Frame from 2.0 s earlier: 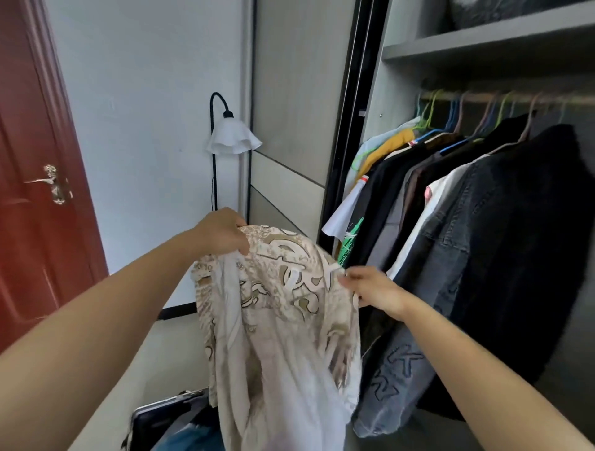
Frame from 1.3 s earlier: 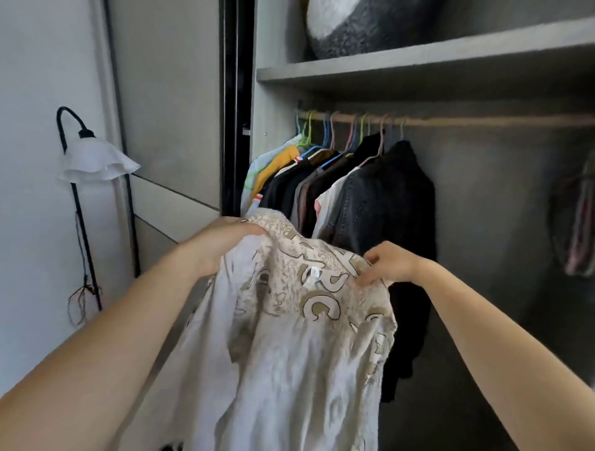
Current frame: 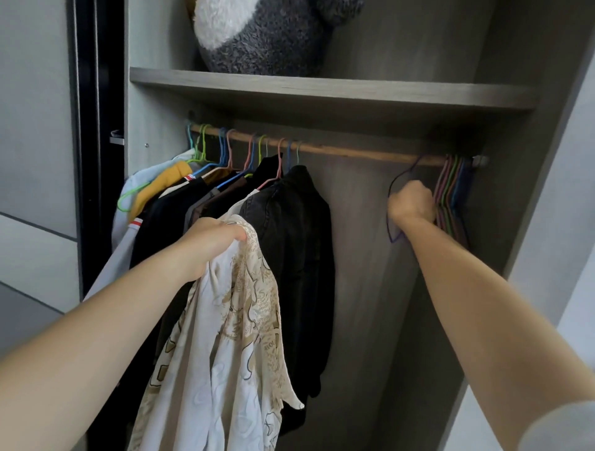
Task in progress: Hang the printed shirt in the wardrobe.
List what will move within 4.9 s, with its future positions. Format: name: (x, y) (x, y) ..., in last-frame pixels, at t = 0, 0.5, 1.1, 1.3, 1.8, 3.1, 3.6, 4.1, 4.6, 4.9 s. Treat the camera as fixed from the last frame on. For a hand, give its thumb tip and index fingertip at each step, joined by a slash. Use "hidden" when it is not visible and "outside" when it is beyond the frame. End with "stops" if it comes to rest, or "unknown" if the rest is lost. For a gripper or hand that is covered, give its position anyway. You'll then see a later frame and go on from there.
beige letter-printed shirt: (223, 344) (181, 382) outside outside outside outside outside outside outside outside
purple hanger: (402, 200) (322, 263) (240, 397) (195, 413) (136, 444) outside outside outside outside (44, 359)
left hand: (244, 234)/(234, 234) (201, 250)/(192, 252) (143, 294)/(139, 301) (117, 323)/(122, 326) (47, 387)/(68, 383) outside outside outside outside outside
right hand: (404, 194)/(407, 196) (339, 244)/(345, 272) (228, 345)/(226, 361) (170, 365)/(175, 392) (106, 382)/(118, 408) (133, 447)/(139, 442) (146, 404)/(139, 403) (45, 426)/(62, 397) (90, 361)/(83, 367) (120, 335)/(118, 337)

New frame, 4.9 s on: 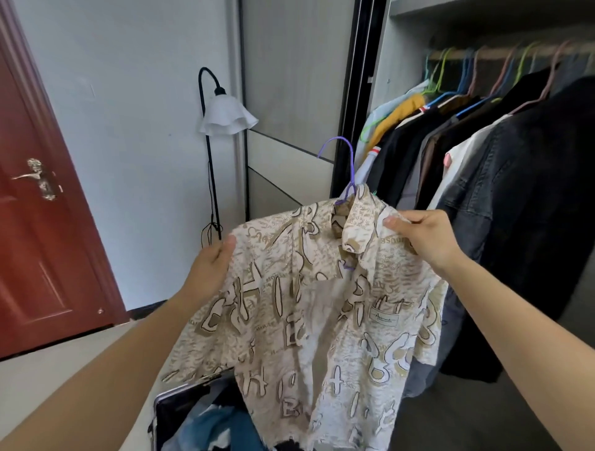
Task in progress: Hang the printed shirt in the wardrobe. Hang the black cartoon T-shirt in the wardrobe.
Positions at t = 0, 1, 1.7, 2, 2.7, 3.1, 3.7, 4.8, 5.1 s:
beige letter-printed shirt: (316, 321) (338, 338) (417, 416) outside (571, 252) (577, 216) (533, 211) (425, 352) (425, 352)
purple hanger: (346, 219) (355, 230) (425, 297) (539, 291) outside outside outside hidden hidden
left hand: (236, 235)/(237, 258) (322, 228)/(299, 243) (388, 300)/(389, 296) (484, 313)/(493, 299) (533, 136)/(527, 107) (505, 127)/(522, 106) (517, 131)/(527, 112) (177, 327)/(181, 310) (178, 389)/(179, 373)
right hand: (385, 217)/(384, 219) (397, 273)/(404, 276) (431, 331)/(448, 341) (536, 323)/(582, 325) outside outside (566, 103)/(578, 110) (253, 320)/(263, 305) (248, 385)/(254, 379)

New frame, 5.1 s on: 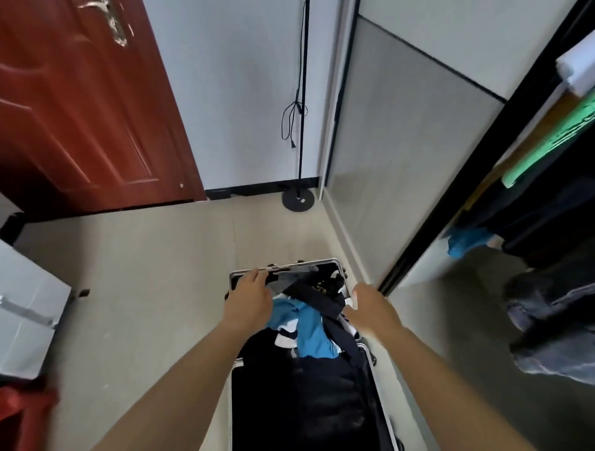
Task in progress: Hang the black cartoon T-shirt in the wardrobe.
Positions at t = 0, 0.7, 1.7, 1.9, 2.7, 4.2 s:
black and blue cartoon shirt: (305, 321) (305, 321) (321, 305) (327, 297) (399, 151) outside
left hand: (265, 286)/(264, 268) (300, 332)/(303, 319) (317, 283)/(296, 260) (326, 285)/(325, 267) (275, 162)/(301, 172) outside
right hand: (347, 303)/(352, 296) (327, 320)/(333, 304) (335, 277)/(342, 278) (343, 265)/(347, 258) outside unknown

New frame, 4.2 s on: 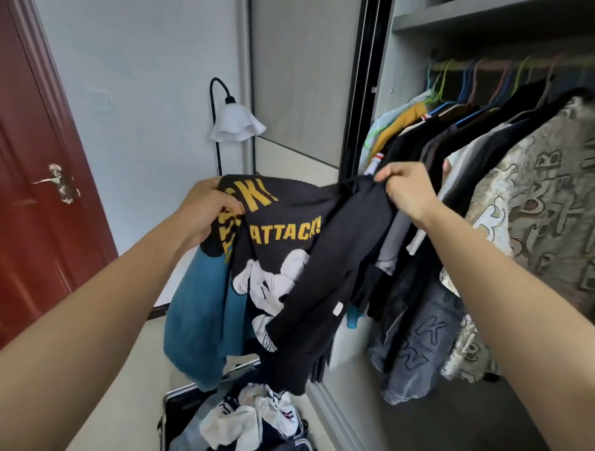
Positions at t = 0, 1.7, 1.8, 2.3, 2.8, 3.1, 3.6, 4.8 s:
black and blue cartoon shirt: (279, 274) (305, 331) (301, 334) (276, 348) (307, 315) (330, 318) (437, 325) (467, 272)
left hand: (241, 213)/(248, 197) (328, 219)/(310, 236) (318, 224)/(297, 232) (287, 218)/(283, 220) (238, 217)/(247, 223) (313, 212)/(310, 224) (400, 205)/(401, 204) (470, 181)/(475, 178)
right hand: (393, 187)/(375, 182) (316, 232)/(312, 236) (314, 238)/(311, 243) (286, 282)/(299, 288) (327, 240)/(324, 250) (359, 205)/(361, 213) (571, 270)/(557, 275) outside

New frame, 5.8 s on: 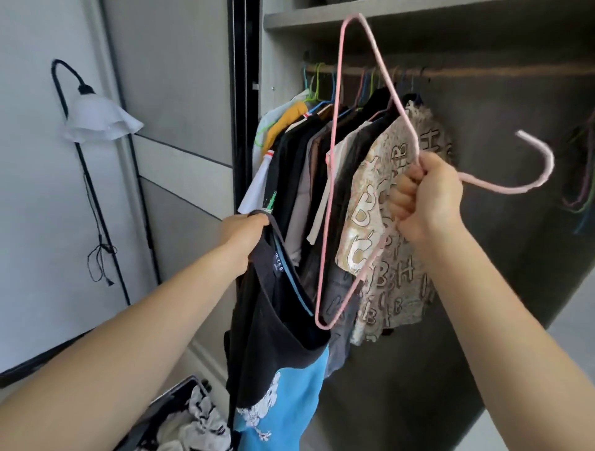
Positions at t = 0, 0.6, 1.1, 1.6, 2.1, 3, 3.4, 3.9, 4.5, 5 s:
black and blue cartoon shirt: (274, 344) (199, 379) (188, 396) (154, 440) outside (174, 440) outside (410, 421) (405, 224) (407, 199)
pink hanger: (377, 172) (247, 273) (214, 278) (176, 282) (122, 282) (137, 290) (279, 297) (424, 254) (461, 115) (443, 105)
left hand: (268, 219)/(264, 220) (121, 246)/(111, 233) (70, 290)/(79, 283) (53, 323)/(61, 299) (65, 283)/(29, 331) (112, 277)/(102, 292) (265, 303)/(262, 308) (380, 278)/(377, 258) (394, 137)/(392, 115) (361, 153)/(379, 128)
right hand: (412, 166)/(425, 180) (265, 257)/(289, 286) (211, 257)/(242, 266) (147, 261)/(176, 272) (95, 264)/(131, 277) (162, 334)/(146, 342) (289, 323)/(285, 335) (413, 260)/(414, 263) (454, 113)/(447, 123) (432, 108)/(427, 113)

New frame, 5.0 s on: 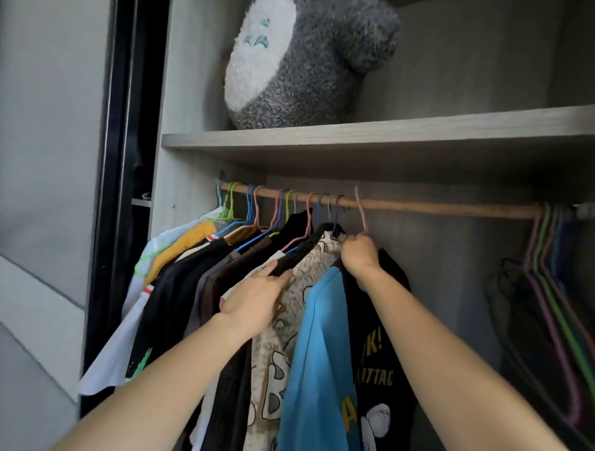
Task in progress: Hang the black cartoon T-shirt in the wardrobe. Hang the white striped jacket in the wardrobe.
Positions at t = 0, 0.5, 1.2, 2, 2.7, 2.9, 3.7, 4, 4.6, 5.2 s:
black and blue cartoon shirt: (339, 358) (315, 365) outside hidden hidden hidden hidden hidden hidden hidden
pink hanger: (364, 237) (347, 244) hidden hidden hidden hidden hidden hidden hidden hidden
left hand: (270, 296)/(293, 262) (286, 293)/(295, 270) outside unknown
right hand: (353, 240)/(349, 244) (330, 252)/(332, 255) outside outside outside outside outside outside outside outside

